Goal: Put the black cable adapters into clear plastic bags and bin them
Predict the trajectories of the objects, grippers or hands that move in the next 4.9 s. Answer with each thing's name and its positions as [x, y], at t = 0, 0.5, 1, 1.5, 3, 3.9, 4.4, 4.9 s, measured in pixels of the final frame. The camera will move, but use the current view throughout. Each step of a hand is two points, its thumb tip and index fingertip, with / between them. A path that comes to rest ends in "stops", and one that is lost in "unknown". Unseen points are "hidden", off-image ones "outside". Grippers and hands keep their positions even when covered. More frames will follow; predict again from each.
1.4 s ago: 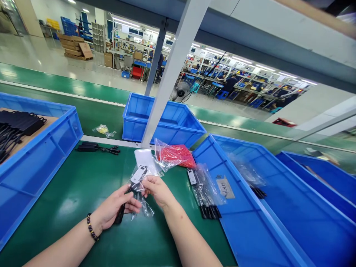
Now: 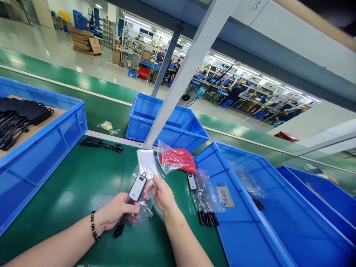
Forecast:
black cable adapter with white label: [134, 195] [129, 188] [188, 186] [192, 187] stops
black cable adapter with white label: hidden hidden hidden hidden [113, 169] [121, 196] [132, 196] [131, 197]
clear plastic bag: [141, 192] [132, 186] [191, 186] [197, 187] [196, 190] stops
green utility knife: hidden [174, 210] [174, 210] [174, 210] hidden [169, 215] [165, 198] [170, 193]
left hand: [141, 211]/[139, 211] [138, 196]/[138, 197] [138, 197]/[143, 199] [138, 196]/[142, 199] [111, 173]/[119, 180] [122, 180]/[134, 184] [133, 208]/[128, 178] [134, 204]/[130, 177]
right hand: [154, 174]/[146, 192] [134, 190]/[137, 198] [192, 185]/[193, 191] [200, 183]/[200, 184] [122, 178]/[126, 179] [167, 205]/[168, 203] [167, 202]/[169, 201] [170, 194]/[168, 193]

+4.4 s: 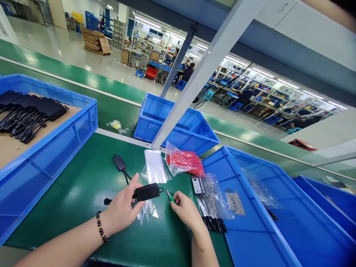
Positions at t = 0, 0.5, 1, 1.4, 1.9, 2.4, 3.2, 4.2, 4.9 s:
black cable adapter with white label: [142, 194] [141, 195] [137, 195] [141, 196] [141, 196] [140, 197] [135, 188] [132, 179] [141, 188]
green utility knife: [173, 199] [179, 194] hidden hidden hidden hidden [166, 190] hidden hidden
left hand: [143, 205]/[138, 176] [144, 202]/[140, 176] [138, 181]/[146, 191] [140, 184]/[145, 191] [141, 184]/[147, 190] [141, 184]/[146, 191] [135, 176]/[139, 184] [137, 182]/[138, 177] [145, 193]/[146, 191]
right hand: [174, 203]/[176, 202] [178, 195]/[175, 194] [160, 180]/[157, 186] [154, 181]/[152, 188] [154, 181]/[152, 190] [153, 185]/[153, 198] [155, 191]/[156, 195] [153, 182]/[151, 183] [155, 176]/[154, 180]

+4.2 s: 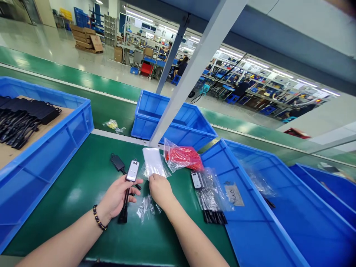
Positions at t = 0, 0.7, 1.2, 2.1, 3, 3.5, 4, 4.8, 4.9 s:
black cable adapter with white label: [131, 179] [139, 188] [140, 192] [142, 183] [154, 182] [146, 191] [143, 195] [163, 186] [183, 185]
clear plastic bag: [154, 165] [153, 164] [152, 168] [148, 178] [159, 185] [150, 194] [150, 204] [171, 187] [190, 186]
left hand: [135, 182]/[137, 176] [144, 192]/[145, 190] [145, 197]/[147, 191] [144, 187]/[147, 188] [150, 203]/[152, 187] [148, 202]/[149, 200] [151, 207]/[149, 207] [147, 196]/[150, 196] [147, 195]/[150, 197]
right hand: [152, 181]/[150, 182] [154, 174]/[153, 178] [154, 176]/[152, 178] [150, 180]/[151, 187] [154, 189]/[159, 201] [154, 202]/[156, 210] [160, 175]/[155, 193] [168, 183]/[175, 195] [185, 181]/[194, 192]

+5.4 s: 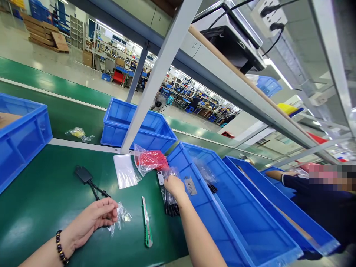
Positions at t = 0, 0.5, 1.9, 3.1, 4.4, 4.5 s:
black cable adapter with white label: [89, 181] [89, 181] [100, 212] [101, 210] [100, 199] [99, 195]
green utility knife: [147, 222] [147, 222] [147, 205] hidden hidden hidden
left hand: [115, 204]/[119, 209] [116, 217]/[117, 223] [100, 191]/[111, 199] [102, 190]/[109, 200] [105, 200]/[106, 186] [105, 196]/[106, 186]
right hand: [168, 181]/[168, 182] [128, 179]/[129, 182] [146, 207]/[144, 203] [115, 190]/[115, 197] [136, 199]/[140, 200] [138, 199]/[143, 201]

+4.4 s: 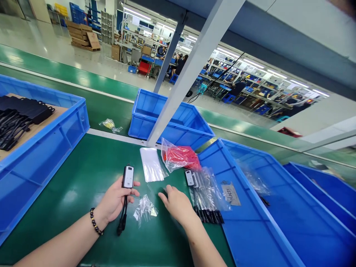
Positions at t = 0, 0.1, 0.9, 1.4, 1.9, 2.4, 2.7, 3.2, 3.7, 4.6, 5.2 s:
black cable adapter with white label: [127, 186] [127, 183] [128, 184] [128, 185] [127, 186] [128, 183] [130, 186] [131, 184] [138, 192] [139, 183] [146, 177]
clear plastic bag: hidden hidden [149, 165] [149, 166] [147, 167] [143, 170] [142, 170] [144, 169] [147, 167] [143, 178] [151, 179]
left hand: [133, 190]/[134, 176] [133, 185]/[134, 176] [133, 187]/[134, 180] [133, 187]/[135, 180] [134, 188]/[135, 180] [133, 187]/[136, 178] [135, 189]/[137, 182] [134, 188]/[137, 180] [140, 196]/[142, 185] [139, 186]/[139, 191] [144, 195]/[141, 178]
right hand: [162, 193]/[166, 194] [165, 193]/[169, 196] [155, 174]/[155, 177] [153, 172]/[154, 174] [149, 166]/[152, 173] [142, 181]/[144, 181] [142, 182]/[144, 187] [150, 179]/[149, 181] [153, 174]/[151, 174] [143, 179]/[147, 188] [149, 182]/[152, 191]

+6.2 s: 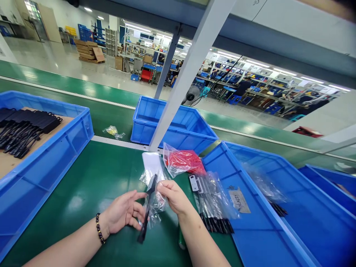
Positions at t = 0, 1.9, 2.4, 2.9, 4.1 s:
black cable adapter with white label: [150, 195] [105, 171] [108, 169] [112, 168] hidden
clear plastic bag: [152, 191] [112, 168] [114, 166] [117, 163] hidden
left hand: [139, 193]/[148, 196] [111, 179]/[111, 177] unknown
right hand: [156, 187]/[161, 199] [177, 201]/[179, 204] [232, 195]/[231, 192] [220, 180]/[220, 175] [217, 183]/[217, 182]

